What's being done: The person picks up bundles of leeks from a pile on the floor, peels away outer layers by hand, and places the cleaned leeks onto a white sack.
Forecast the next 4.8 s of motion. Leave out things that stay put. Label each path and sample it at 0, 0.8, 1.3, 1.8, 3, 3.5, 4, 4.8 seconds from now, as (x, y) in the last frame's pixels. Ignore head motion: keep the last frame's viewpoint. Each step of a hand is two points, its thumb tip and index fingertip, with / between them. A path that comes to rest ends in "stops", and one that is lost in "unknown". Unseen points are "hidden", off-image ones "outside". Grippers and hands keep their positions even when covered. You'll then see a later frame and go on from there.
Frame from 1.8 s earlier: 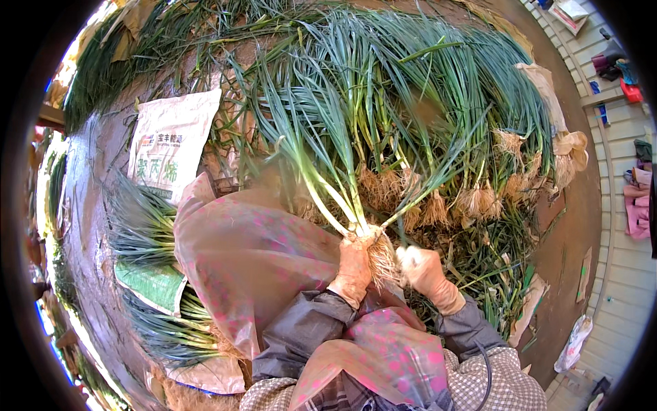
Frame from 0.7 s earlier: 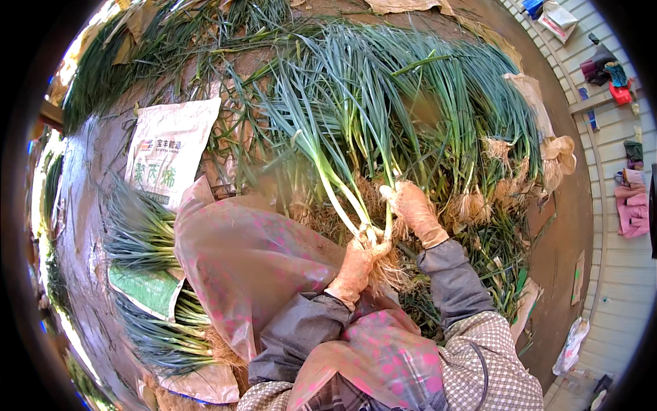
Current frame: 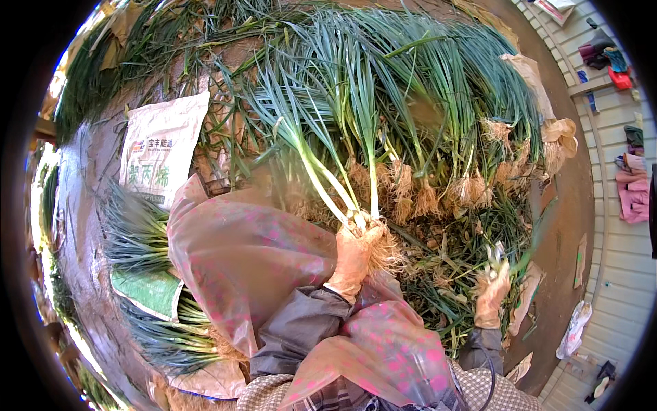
bunch of leeks: (331, 173) (337, 175) (330, 174) (330, 171) (326, 179) (322, 184) (330, 186) (326, 194)
left hand: (379, 226)/(373, 219) (386, 232)/(381, 226) (377, 228)/(371, 220) (385, 232)/(386, 221) (378, 235)/(386, 224) (370, 241)/(372, 229) (377, 248)/(384, 238) (370, 248)/(374, 238)
right hand: (497, 259)/(487, 264) (399, 215)/(395, 222) (380, 208)/(384, 211) (384, 194)/(378, 202) (406, 210)/(394, 220) (396, 181)/(387, 181) (384, 192)/(372, 191) (390, 212)/(376, 211)

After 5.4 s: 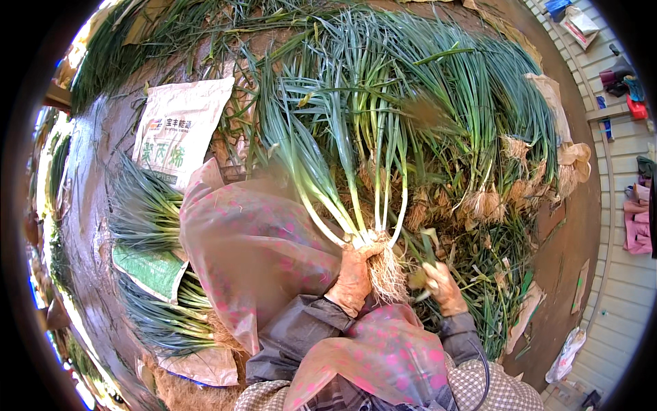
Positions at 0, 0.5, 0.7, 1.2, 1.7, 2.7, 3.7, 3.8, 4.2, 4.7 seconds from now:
bunch of leeks: (337, 190) (339, 184) (331, 190) (361, 193) (362, 181) (363, 185) (373, 189) (368, 190) (371, 185) (379, 194)
left hand: (379, 245)/(379, 233) (387, 243)/(381, 232) (373, 239)/(368, 231) (405, 267)/(406, 264) (400, 264)/(397, 255) (409, 251)/(409, 247) (412, 253)/(414, 250) (406, 250)/(406, 245) (410, 251)/(413, 241) (415, 260)/(420, 250)
right hand: (427, 264)/(419, 274) (382, 217)/(384, 210) (449, 231)/(436, 232) (391, 234)/(395, 232) (432, 287)/(435, 283) (470, 257)/(461, 255) (424, 287)/(417, 296) (421, 301)/(430, 301) (413, 255)/(409, 249) (433, 294)/(432, 293)

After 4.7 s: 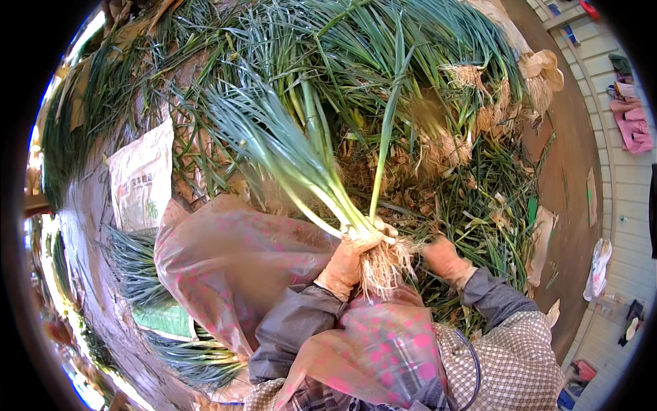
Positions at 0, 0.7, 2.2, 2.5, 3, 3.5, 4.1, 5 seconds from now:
bunch of leeks: (316, 180) (297, 185) (305, 186) (315, 190) (306, 191) (310, 187) (310, 187) (269, 173)
left hand: (378, 235)/(382, 222) (331, 284)/(337, 280) (360, 243)/(359, 228) (379, 241)/(377, 232) (367, 240)/(368, 231) (365, 234)/(362, 221) (364, 227)/(362, 214) (348, 273)/(346, 256)
right hand: (427, 255)/(426, 253) (431, 155)/(422, 159) (385, 154)/(367, 160) (407, 167)/(398, 167) (408, 143)/(396, 146) (381, 221)/(378, 219) (441, 311)/(448, 318) (301, 5)/outside

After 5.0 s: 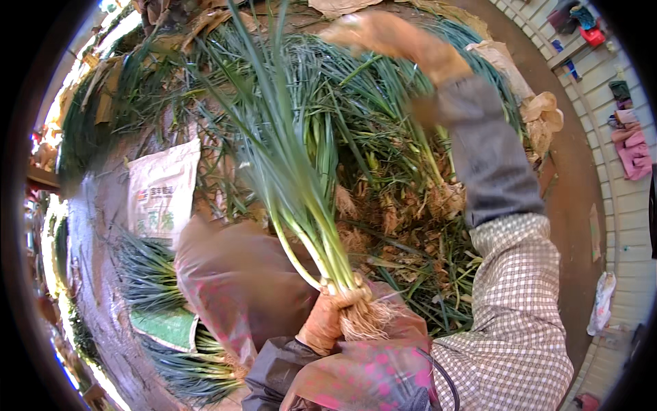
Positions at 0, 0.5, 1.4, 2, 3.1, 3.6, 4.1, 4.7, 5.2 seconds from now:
bunch of leeks: (300, 200) (312, 205) (317, 210) (321, 215) (310, 220) (313, 217) (320, 217) (324, 221) (331, 216)
small clump of leeks: (419, 139) (411, 151) (385, 177) (382, 186) (350, 181) (367, 184) (364, 181) (364, 185) (399, 187)
left hand: (360, 295)/(359, 280) (372, 272)/(379, 253) (373, 270)/(376, 254) (370, 266)/(374, 252) (352, 262)/(356, 245) (358, 267)/(364, 253) (363, 266)/(367, 249) (368, 268)/(371, 252) (385, 269)/(384, 246)
right hand: (343, 58)/(348, 51) (416, 193)/(426, 194) (403, 187)/(392, 191) (388, 264)/(372, 253) (400, 281)/(393, 268) (366, 248)/(364, 242) (415, 270)/(416, 254) (378, 238)/(378, 233) (393, 244)/(395, 247)

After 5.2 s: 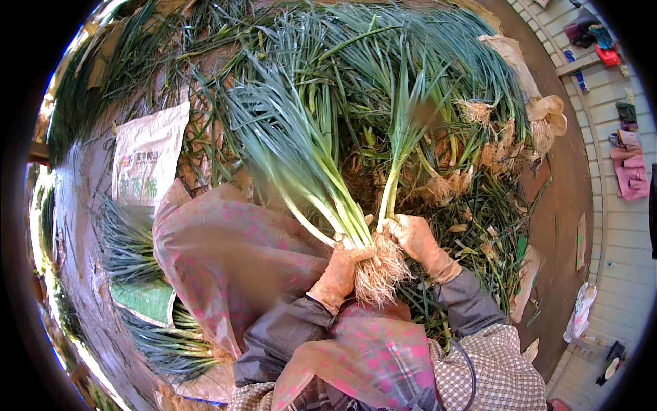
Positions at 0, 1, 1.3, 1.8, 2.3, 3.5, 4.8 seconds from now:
bunch of leeks: (320, 190) (323, 185) (319, 175) (309, 181) (312, 177) (315, 181) (313, 185)
left hand: (374, 251)/(374, 226) (368, 258)/(371, 245) (363, 254)/(366, 240) (354, 242)/(361, 229) (353, 239)/(359, 227) (364, 237)/(368, 225) (349, 242)/(351, 227)
right hand: (383, 225)/(385, 228) (405, 207)/(419, 198) (391, 102)/(387, 106) (453, 183)/(462, 174) (393, 235)/(381, 236) (478, 196)/(471, 198) (431, 273)/(446, 265)

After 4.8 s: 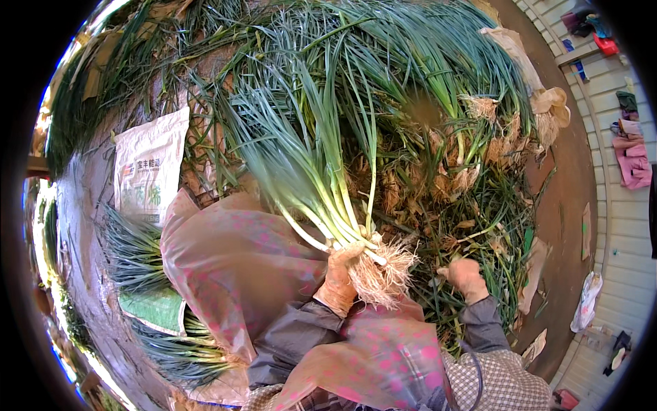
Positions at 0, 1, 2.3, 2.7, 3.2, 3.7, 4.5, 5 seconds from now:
bunch of leeks: (320, 190) (329, 194) (320, 169) (315, 184) (320, 182) (323, 185) (309, 186) (312, 187)
leek with roots: hidden hidden hidden (403, 119) (398, 136) (376, 175) (380, 167) (391, 171)
left hand: (360, 246)/(361, 230) (361, 249)/(368, 235) (370, 241)/(378, 227) (362, 245)/(368, 222) (369, 246)/(372, 231) (369, 244)/(382, 233) (355, 238)/(358, 223) (357, 237)/(360, 219)
right hand: (440, 270)/(454, 261) (387, 266)/(375, 264) (418, 152)/(420, 155) (452, 173)/(442, 167) (415, 196)/(432, 188) (378, 186)/(370, 193) (395, 195)/(388, 202) (442, 266)/(433, 279)

